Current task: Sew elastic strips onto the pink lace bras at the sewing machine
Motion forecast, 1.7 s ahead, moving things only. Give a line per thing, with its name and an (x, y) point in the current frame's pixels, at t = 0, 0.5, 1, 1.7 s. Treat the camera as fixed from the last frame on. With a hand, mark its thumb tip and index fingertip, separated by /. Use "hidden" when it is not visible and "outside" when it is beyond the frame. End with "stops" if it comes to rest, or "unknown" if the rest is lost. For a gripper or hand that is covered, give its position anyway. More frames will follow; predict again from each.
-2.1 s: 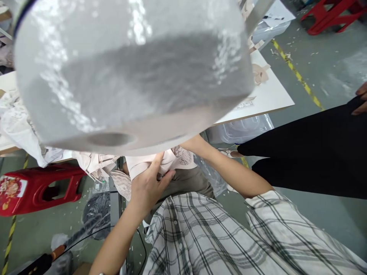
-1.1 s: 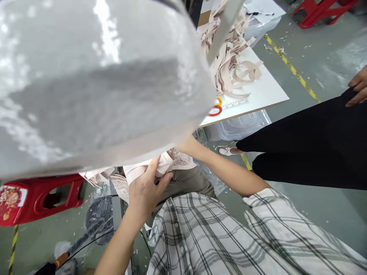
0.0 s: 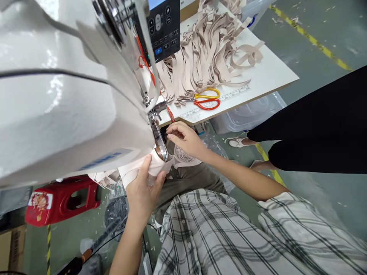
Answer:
pink lace bra piece with strap: (143, 167) (148, 164) (158, 170) (173, 183)
left hand: (160, 171)/(149, 157) (160, 170)/(148, 156) (182, 188)/(159, 167) (174, 199)/(179, 180)
right hand: (169, 136)/(167, 135) (172, 138)/(171, 137) (168, 165)/(170, 159) (179, 193)/(182, 193)

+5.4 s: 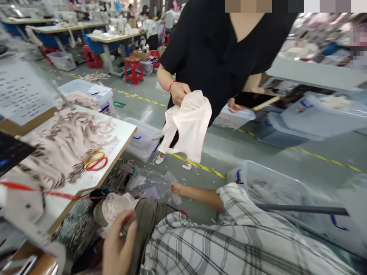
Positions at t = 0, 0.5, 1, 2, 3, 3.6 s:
pink lace bra piece: (116, 209) (116, 209) (116, 209) (116, 209) (133, 223) (113, 249)

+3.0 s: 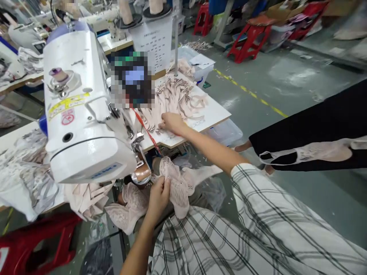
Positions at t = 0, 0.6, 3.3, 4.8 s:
pink lace bra piece: (179, 185) (161, 187) (162, 193) (154, 189)
left hand: (169, 179)/(168, 187) (142, 183)/(143, 173) (141, 178)/(145, 173) (135, 185)/(135, 177)
right hand: (162, 124)/(164, 121) (155, 156)/(157, 158) (139, 156)/(137, 155) (138, 154)/(136, 152)

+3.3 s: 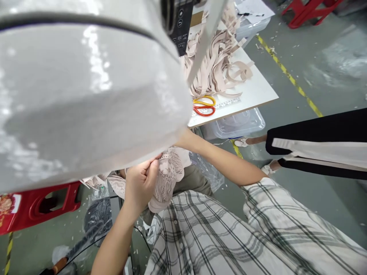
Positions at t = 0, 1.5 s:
left hand: (155, 161)/(160, 155) (146, 167)/(146, 157)

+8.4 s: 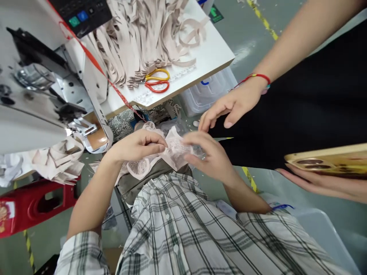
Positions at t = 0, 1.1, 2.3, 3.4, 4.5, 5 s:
pink lace bra piece: (163, 153) (150, 159) (154, 157) (165, 142) (177, 140) (176, 144)
pink elastic strip: hidden hidden (144, 131) (150, 120) (164, 117) (165, 117)
left hand: (165, 151)/(165, 156) (150, 140)/(152, 145) (148, 133)/(151, 127) (156, 132)/(154, 144) (167, 129)/(164, 140) (167, 131)/(167, 139)
right hand: (182, 157)/(178, 148) (155, 146)/(156, 149) (156, 141)/(158, 144) (159, 128)/(159, 130) (172, 119)/(171, 129) (171, 125)/(171, 129)

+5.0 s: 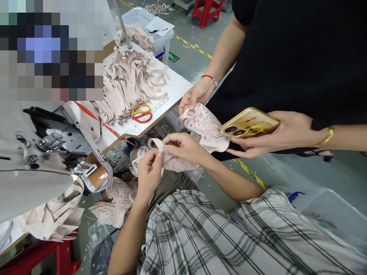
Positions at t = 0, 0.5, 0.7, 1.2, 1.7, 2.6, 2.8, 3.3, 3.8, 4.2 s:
pink lace bra piece: (171, 162) (169, 161) (170, 164) (147, 171) (163, 155) (169, 150) (171, 149) stops
pink elastic strip: (156, 142) (154, 140) (155, 144) (163, 149) (153, 132) (157, 126) (157, 125) (159, 124) stops
left hand: (161, 153)/(163, 160) (160, 153)/(162, 159) (164, 155)/(167, 161) (134, 166)/(133, 166) (158, 139)/(159, 140) (160, 132)/(162, 135) (161, 132)/(162, 134) (163, 131)/(165, 131) stops
right hand: (163, 148)/(164, 151) (162, 146)/(163, 150) (164, 147)/(165, 153) (168, 150)/(171, 155) (162, 135)/(159, 136) (165, 129)/(166, 128) (164, 128)/(165, 125) stops

